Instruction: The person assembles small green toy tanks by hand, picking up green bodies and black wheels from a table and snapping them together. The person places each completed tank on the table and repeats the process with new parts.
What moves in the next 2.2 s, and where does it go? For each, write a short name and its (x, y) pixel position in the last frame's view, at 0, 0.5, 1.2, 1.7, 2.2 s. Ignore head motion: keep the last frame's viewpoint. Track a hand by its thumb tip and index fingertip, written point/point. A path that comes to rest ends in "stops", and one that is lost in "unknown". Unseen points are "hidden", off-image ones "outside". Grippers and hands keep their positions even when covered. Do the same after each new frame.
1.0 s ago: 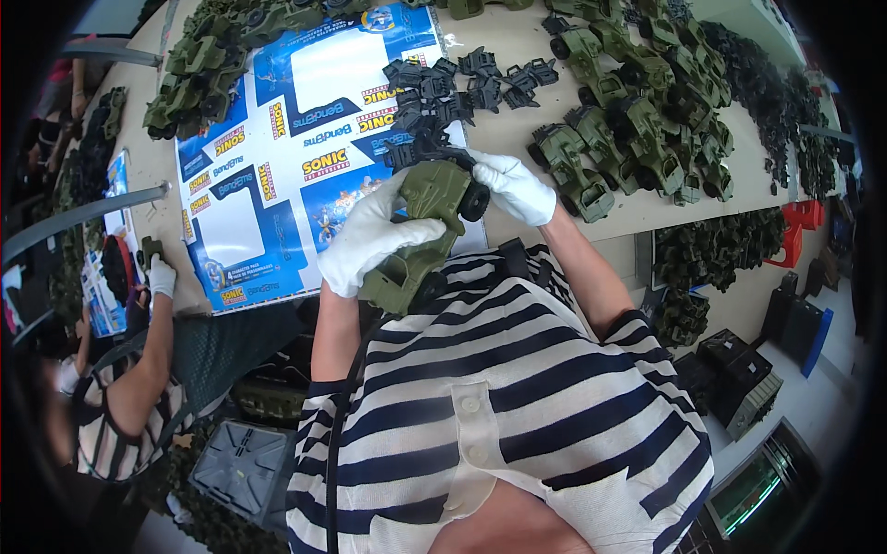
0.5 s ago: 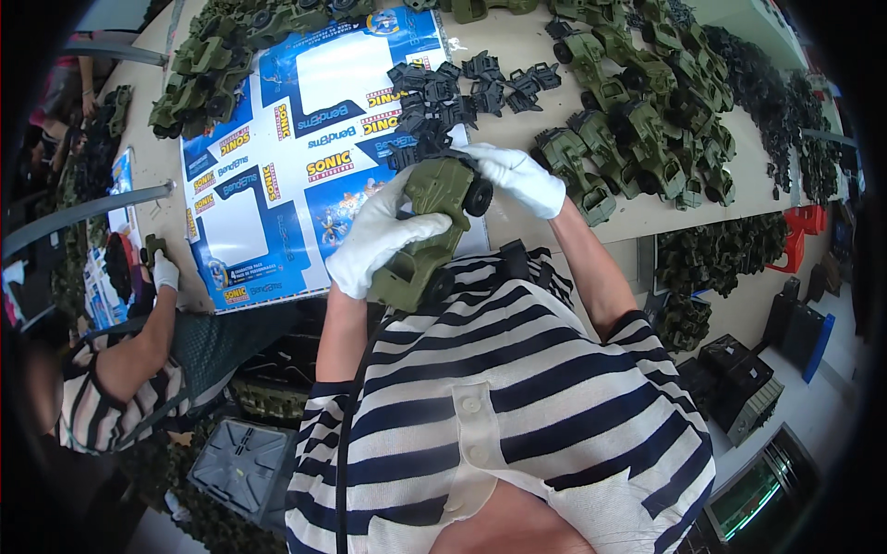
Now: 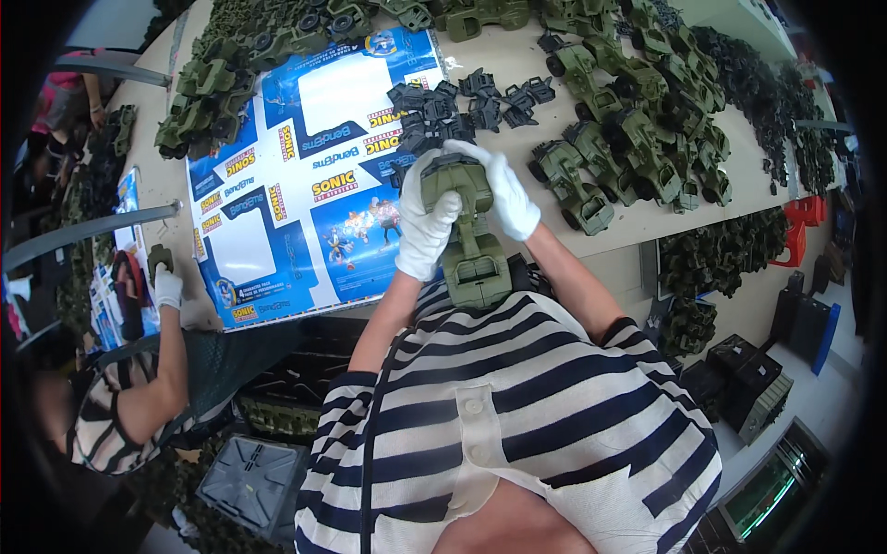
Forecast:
green toy vehicle: (466, 229) (474, 235) (476, 218) (472, 201) (467, 187)
black plastic bumper piece: (450, 158) (465, 166) (469, 149) (453, 127) (425, 137)
left hand: (454, 196)/(435, 152) (460, 181)/(454, 165) (427, 149)/(456, 141) (418, 129)/(443, 125) (420, 155)/(407, 147)
right hand: (481, 159)/(453, 158) (476, 175)/(470, 162) (495, 138)/(467, 145) (477, 120)/(481, 114) (454, 201)/(492, 182)

